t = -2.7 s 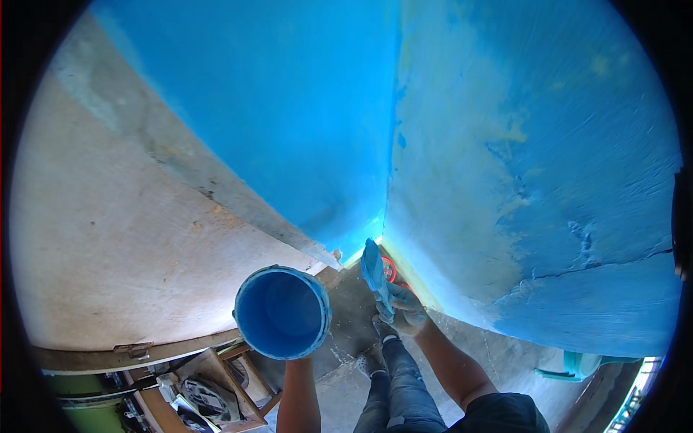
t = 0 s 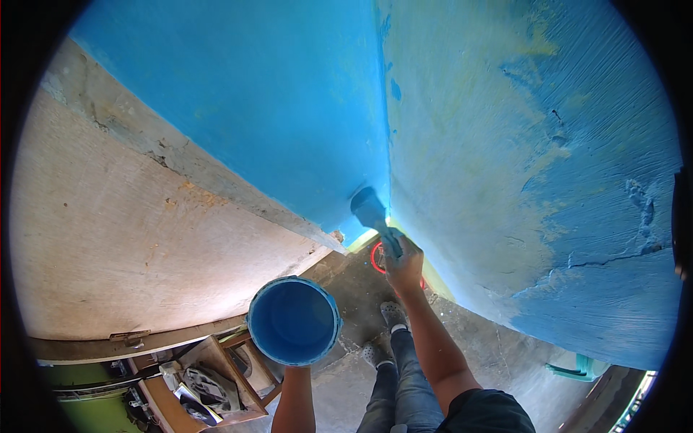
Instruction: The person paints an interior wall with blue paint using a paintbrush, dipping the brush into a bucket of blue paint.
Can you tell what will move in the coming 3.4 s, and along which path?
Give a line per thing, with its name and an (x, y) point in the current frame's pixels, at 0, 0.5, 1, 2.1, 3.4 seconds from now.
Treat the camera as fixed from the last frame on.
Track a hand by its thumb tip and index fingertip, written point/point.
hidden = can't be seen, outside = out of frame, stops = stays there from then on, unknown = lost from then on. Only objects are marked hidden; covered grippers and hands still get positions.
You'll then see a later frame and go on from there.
paintbrush: (376, 220) (385, 225) (401, 214) (402, 222) (395, 219)
right hand: (386, 239)/(390, 229) (389, 234)/(393, 238) (407, 230)/(412, 242) (405, 237)/(407, 234) (392, 230)/(394, 239)

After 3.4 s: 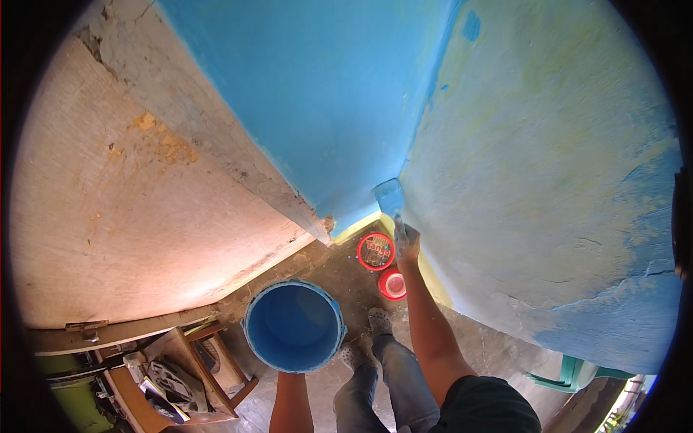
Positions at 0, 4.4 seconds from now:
paintbrush: (394, 209) (371, 226)
right hand: (390, 221)/(390, 231) (377, 250)/(386, 250)

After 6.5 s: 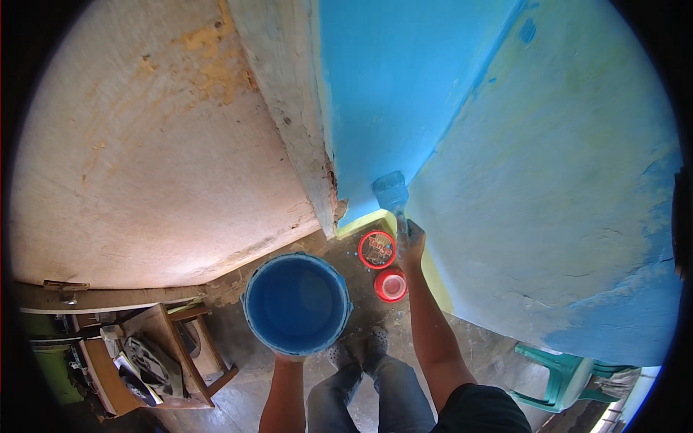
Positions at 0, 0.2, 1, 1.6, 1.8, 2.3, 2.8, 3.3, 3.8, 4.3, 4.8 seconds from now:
blue paint bucket: hidden hidden (269, 343) (158, 415) outside (85, 343) (69, 305) (161, 231) (145, 99) (49, 167) (68, 162)
paintbrush: (395, 201) (404, 215) (458, 166) hidden hidden hidden hidden hidden hidden hidden hidden
right hand: (398, 218)/(399, 236) (405, 228)/(408, 234) (501, 210)/(514, 227) unknown

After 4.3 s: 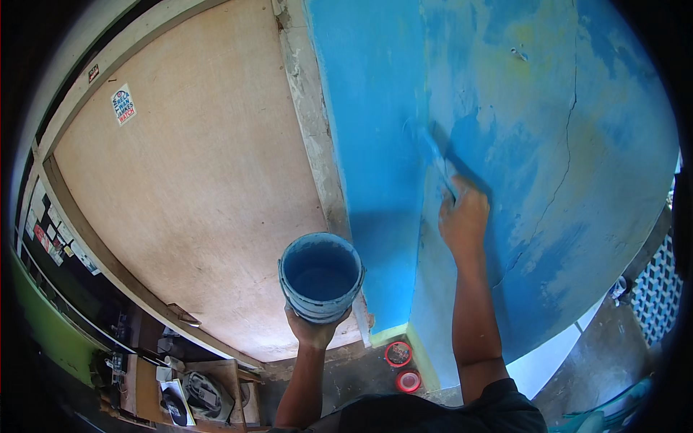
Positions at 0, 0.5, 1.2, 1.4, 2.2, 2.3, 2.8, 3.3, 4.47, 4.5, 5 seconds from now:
blue paint bucket: (321, 277) (320, 277) (313, 272) (317, 272) (314, 279) (314, 275) (313, 278) (318, 271) (334, 270) (336, 270) (335, 264)
paintbrush: (437, 160) (420, 205) (427, 158) (413, 188) (392, 176) (394, 204) (435, 126) (445, 149) (416, 209) (414, 206) (337, 255)
left hand: (289, 295)/(318, 274) (283, 299)/(309, 276) (275, 297)/(301, 273) (279, 296)/(304, 273) (278, 298)/(303, 276) (277, 296)/(302, 275) (275, 298)/(300, 276) (277, 293)/(305, 269) (289, 286)/(317, 266) (289, 285)/(317, 265) (284, 274)/(306, 253)
right hand: (449, 194)/(453, 174) (434, 223)/(435, 207) (436, 188)/(442, 174) (417, 223)/(418, 201) (411, 199)/(408, 176) (410, 224)/(407, 206) (445, 163)/(451, 148) (448, 176)/(455, 164) (432, 222)/(441, 210) (431, 220)/(438, 206) (370, 252)/(362, 242)

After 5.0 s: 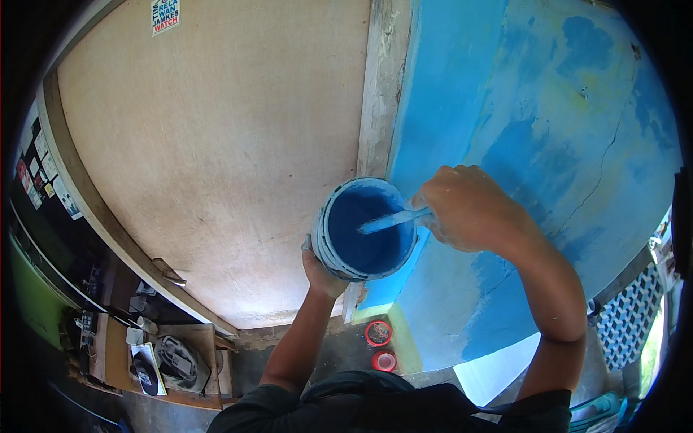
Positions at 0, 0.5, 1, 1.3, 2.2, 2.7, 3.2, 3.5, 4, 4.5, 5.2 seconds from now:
blue paint bucket: (365, 231) (348, 227) (351, 223) (357, 206) (391, 141) (413, 104) (419, 68) (397, 76) (382, 86) (381, 97) (349, 117)
paintbrush: (396, 219) (388, 201) (380, 184) (408, 147) (454, 65) outside outside outside outside outside (442, 78)
left hand: (308, 235)/(335, 215) (299, 235)/(327, 215) (297, 236)/(326, 214) (301, 227)/(339, 203) (330, 171)/(382, 148) (358, 130)/(402, 107) (359, 87)/(407, 69) (338, 99)/(388, 81) (324, 110)/(370, 90) (323, 121)/(369, 100) (298, 140)/(344, 119)
right hand: (433, 219)/(425, 208) (375, 235)/(375, 237) (415, 183)/(418, 168) (448, 151)/(447, 142) (486, 97)/(489, 104) (538, 20)/(537, 13) outside outside outside (488, 10)/outside (480, 99)/(470, 78)

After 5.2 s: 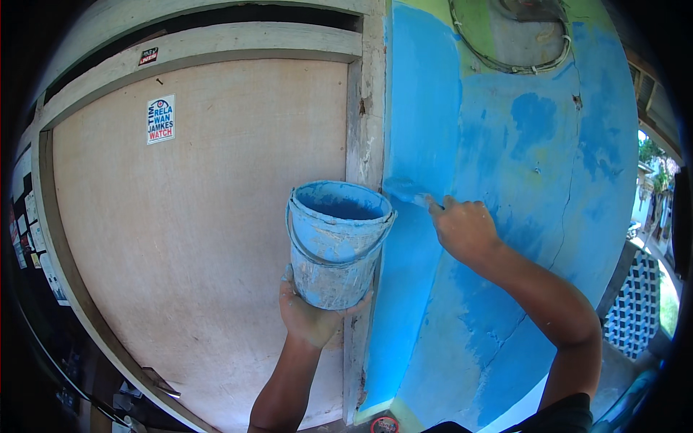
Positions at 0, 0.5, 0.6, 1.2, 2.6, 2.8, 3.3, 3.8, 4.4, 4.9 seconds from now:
blue paint bucket: (338, 245) (330, 249) (335, 249) (349, 243) (357, 251) (352, 256) (336, 264) (336, 266) (329, 265) (320, 270)
paintbrush: (413, 196) (410, 215) (423, 187) (442, 207) (471, 166) (444, 209) (433, 199) (439, 187) (427, 188) (407, 283)
left hand: (295, 270)/(333, 247) (293, 273)/(325, 250) (295, 274)/(327, 251) (304, 271)/(340, 249) (309, 280)/(348, 259) (306, 283)/(344, 261) (295, 291)/(330, 270) (296, 292)/(331, 273) (299, 291)/(325, 276) (294, 294)/(317, 280)
right hand: (447, 207)/(436, 190) (445, 221)/(439, 210) (455, 197)/(449, 188) (474, 212)/(469, 208) (485, 194)/(483, 189) (460, 238)/(458, 228) (455, 232)/(450, 217) (465, 210)/(460, 193) (454, 189)/(446, 184) (425, 307)/(418, 289)

